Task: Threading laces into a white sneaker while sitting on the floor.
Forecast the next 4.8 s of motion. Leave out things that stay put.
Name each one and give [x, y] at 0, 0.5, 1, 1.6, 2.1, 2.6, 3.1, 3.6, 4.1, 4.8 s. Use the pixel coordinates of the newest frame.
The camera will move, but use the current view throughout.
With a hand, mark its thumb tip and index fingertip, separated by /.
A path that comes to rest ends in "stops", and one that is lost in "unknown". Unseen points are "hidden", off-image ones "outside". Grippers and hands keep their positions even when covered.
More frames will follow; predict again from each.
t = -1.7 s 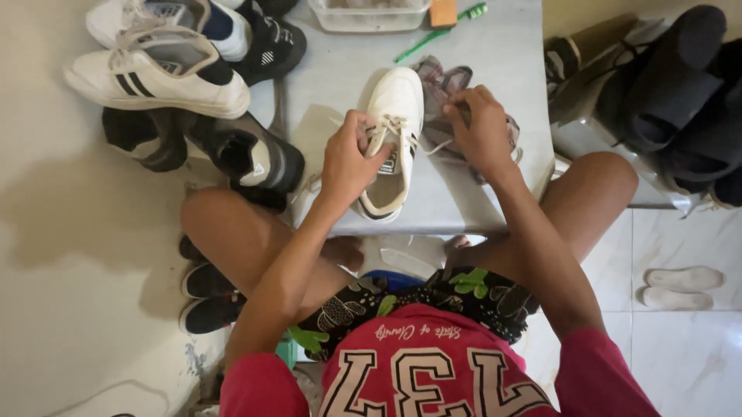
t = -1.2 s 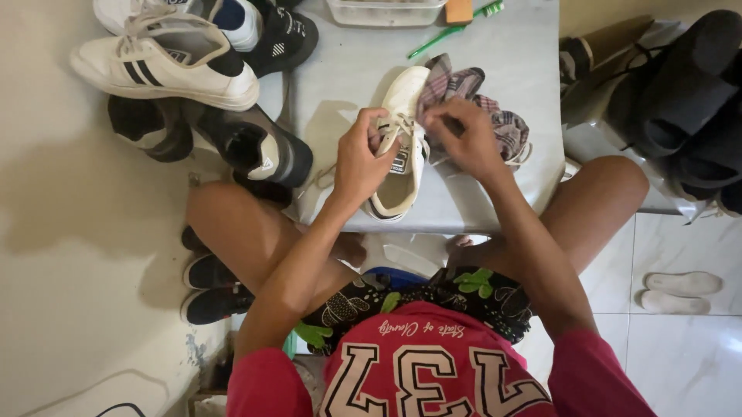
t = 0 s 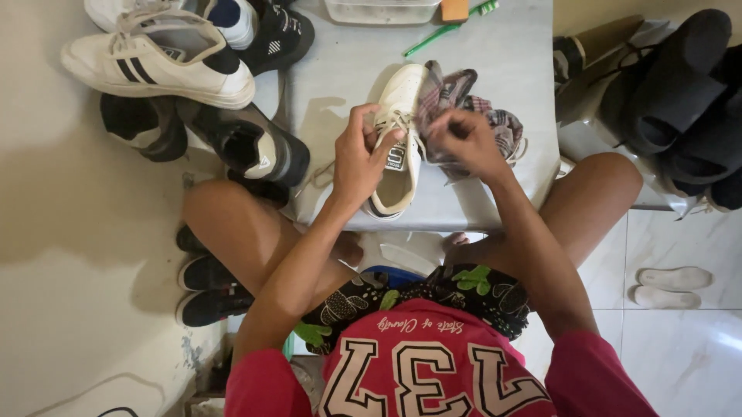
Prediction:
left hand: [401, 130]/[379, 109] [400, 129]/[376, 109] [406, 137]/[381, 110] [390, 134]/[374, 108] [357, 111]/[359, 105] [370, 136]/[365, 137] [335, 109]/[342, 120] [314, 88]/[315, 84] [372, 125]/[361, 113] [380, 141]/[379, 130]
right hand: [435, 127]/[432, 127] [445, 120]/[442, 118] [445, 90]/[446, 86] [445, 91]/[444, 83] [417, 88]/[418, 83] [504, 69]/[507, 66] [455, 149]/[464, 156] [726, 112]/[708, 119] [719, 117]/[716, 124] [400, 146]/[408, 139]

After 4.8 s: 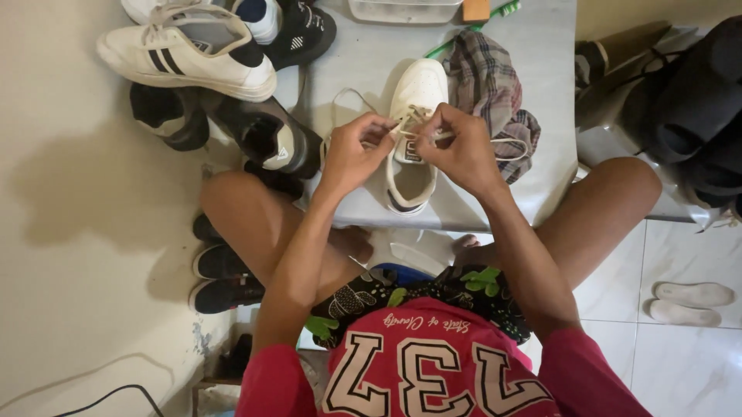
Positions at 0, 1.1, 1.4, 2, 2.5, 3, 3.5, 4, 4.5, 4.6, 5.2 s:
left hand: [394, 138]/[393, 127] [393, 141]/[396, 126] [392, 129]/[396, 129] [257, 83]/[258, 75] [396, 128]/[392, 134] [297, 96]/[301, 117] [381, 132]/[387, 119] [392, 127]/[393, 129] [390, 131]/[386, 127] [387, 129]/[385, 130] [379, 137]/[389, 126]
right hand: [414, 143]/[421, 136] [403, 140]/[411, 137] [406, 138]/[410, 125] [424, 135]/[437, 105] [423, 132]/[438, 108] [423, 130]/[439, 106] [413, 134]/[410, 115] [405, 130]/[406, 126] [406, 131]/[408, 127] stops

